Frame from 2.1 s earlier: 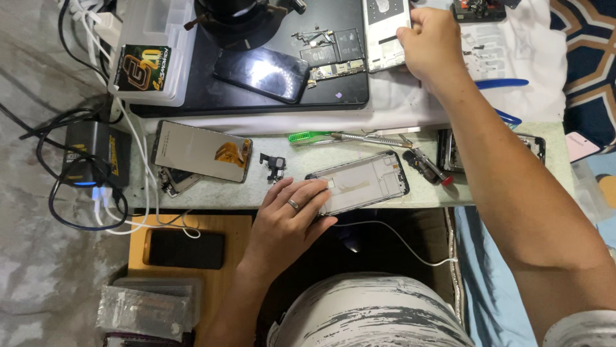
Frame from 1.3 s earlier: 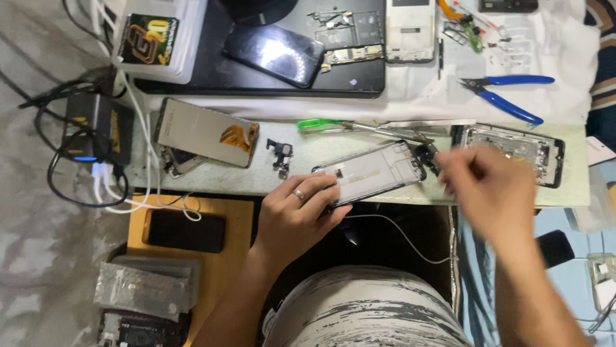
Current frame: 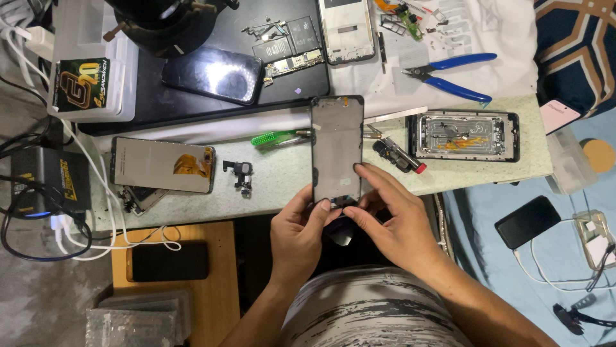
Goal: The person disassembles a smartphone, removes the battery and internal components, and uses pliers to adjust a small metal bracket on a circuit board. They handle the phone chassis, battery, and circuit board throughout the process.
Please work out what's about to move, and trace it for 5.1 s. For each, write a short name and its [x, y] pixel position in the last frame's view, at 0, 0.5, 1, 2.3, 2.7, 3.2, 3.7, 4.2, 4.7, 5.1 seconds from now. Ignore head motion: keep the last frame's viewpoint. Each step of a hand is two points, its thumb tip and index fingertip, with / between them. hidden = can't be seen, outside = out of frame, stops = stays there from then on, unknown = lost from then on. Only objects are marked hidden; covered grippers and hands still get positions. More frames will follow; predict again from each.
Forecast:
grey phone midframe with black rim: [337, 151] [350, 143] [356, 143] [431, 242] [459, 232] [478, 226] hidden hidden hidden hidden
black phone chassis with orange flex cable: [464, 136] [464, 136] [464, 136] [469, 146] [488, 152] [501, 188] [482, 183] [474, 145] [463, 138] [456, 140]
left hand: [326, 202]/[329, 182] [333, 199]/[342, 173] [340, 199]/[345, 174] [412, 268]/[418, 257] [445, 255]/[444, 245] [457, 211]/[469, 210] [462, 204]/[477, 214] [443, 228]/[452, 199] [431, 175]/[429, 124] [367, 163]/[361, 142]
right hand: [350, 213]/[358, 166] [366, 206]/[373, 159] [366, 208]/[376, 159] [488, 184]/[495, 124] [510, 190]/[516, 134] [495, 235]/[534, 187] [471, 223]/[517, 182] [491, 182]/[500, 118] [474, 175]/[493, 113] [465, 175]/[481, 112]

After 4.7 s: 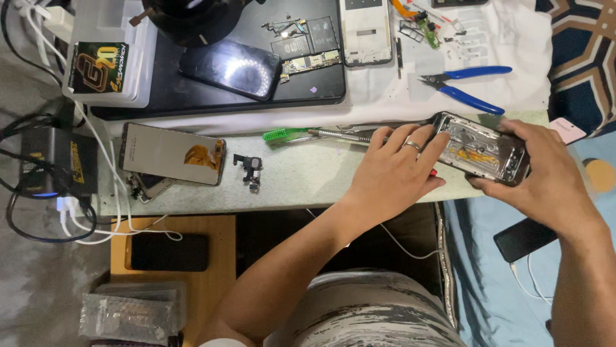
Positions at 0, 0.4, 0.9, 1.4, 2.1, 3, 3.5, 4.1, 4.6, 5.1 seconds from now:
narrow phone circuit board: [311, 63] [311, 63] [311, 63] [331, 74] [331, 135] [336, 161] stops
silver precision knife: [348, 137] [348, 137] [348, 137] [348, 137] [348, 137] [348, 137] [348, 137] [356, 140] [387, 131] [403, 196]
left hand: [441, 183]/[445, 132] [377, 166]/[374, 144] [322, 153]/[319, 140] [321, 153]/[317, 147] [317, 154]/[296, 133] [323, 170]/[316, 154] stops
right hand: [482, 186]/[507, 126] [475, 185]/[498, 123] [344, 86]/[337, 67] [333, 85]/[330, 66] [351, 148]/[351, 123] [357, 162]/[365, 144] [359, 161]/[367, 143] [387, 148]/[387, 137] [398, 147]/[397, 130] [387, 184]/[387, 176]

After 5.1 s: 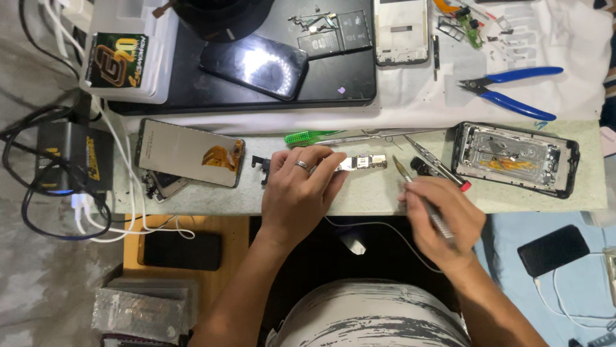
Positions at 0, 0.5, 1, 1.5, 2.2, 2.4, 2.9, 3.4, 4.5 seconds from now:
silver precision knife: [425, 202] [418, 213] [418, 212] [387, 209] [383, 210] [384, 210] [419, 161] [391, 97] [387, 107]
right hand: [413, 193]/[414, 184] [400, 201]/[405, 191] [405, 200]/[406, 189] [379, 206]/[375, 190] [378, 207]/[372, 192] [378, 206]/[372, 192] [431, 155]/[429, 144] [387, 103]/[397, 94] [510, 115]/[525, 100]

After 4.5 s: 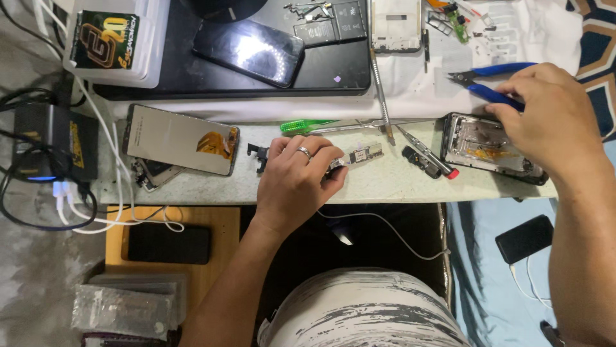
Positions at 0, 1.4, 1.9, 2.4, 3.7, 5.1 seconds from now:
narrow phone circuit board: [354, 156] [358, 160] [361, 149] [366, 151] stops
blue-handled cutting pliers: [491, 82] [407, 194] [403, 196] [405, 187] stops
left hand: [343, 169]/[338, 156] [352, 166]/[357, 144] [356, 144]/[356, 122] [365, 149]/[362, 120] [362, 156]/[369, 127] [362, 157]/[372, 135]
right hand: [492, 108]/[505, 94] [402, 206]/[418, 187] [393, 217]/[416, 211] [397, 208]/[417, 199] [406, 205]/[424, 186] [404, 199]/[416, 160]

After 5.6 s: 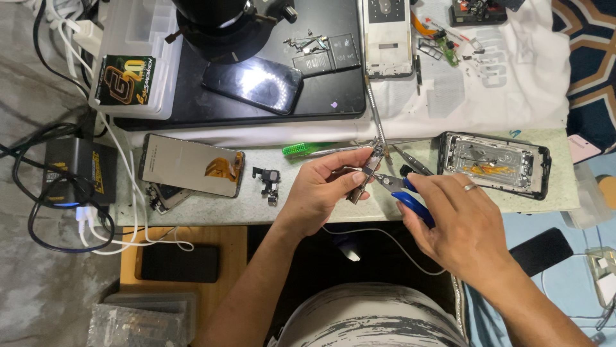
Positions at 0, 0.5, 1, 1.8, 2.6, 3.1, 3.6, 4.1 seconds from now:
right hand: [406, 208]/[413, 177] [399, 208]/[422, 202] [405, 206]/[427, 198] [407, 204]/[428, 194] [405, 202]/[413, 183] [397, 202]/[415, 185] [400, 208]/[420, 205] [398, 202]/[413, 195]

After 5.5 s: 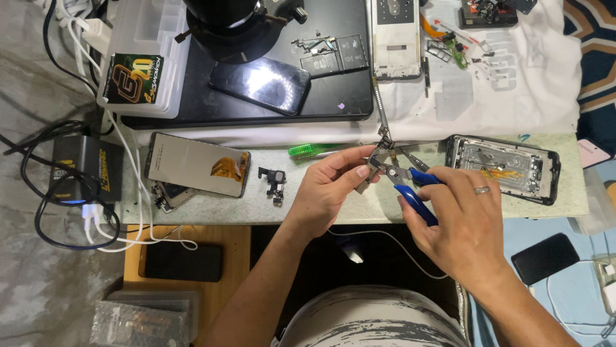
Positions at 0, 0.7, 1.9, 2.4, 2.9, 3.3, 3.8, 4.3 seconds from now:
right hand: [406, 202]/[423, 193] [404, 206]/[421, 194] [406, 203]/[414, 172] stops

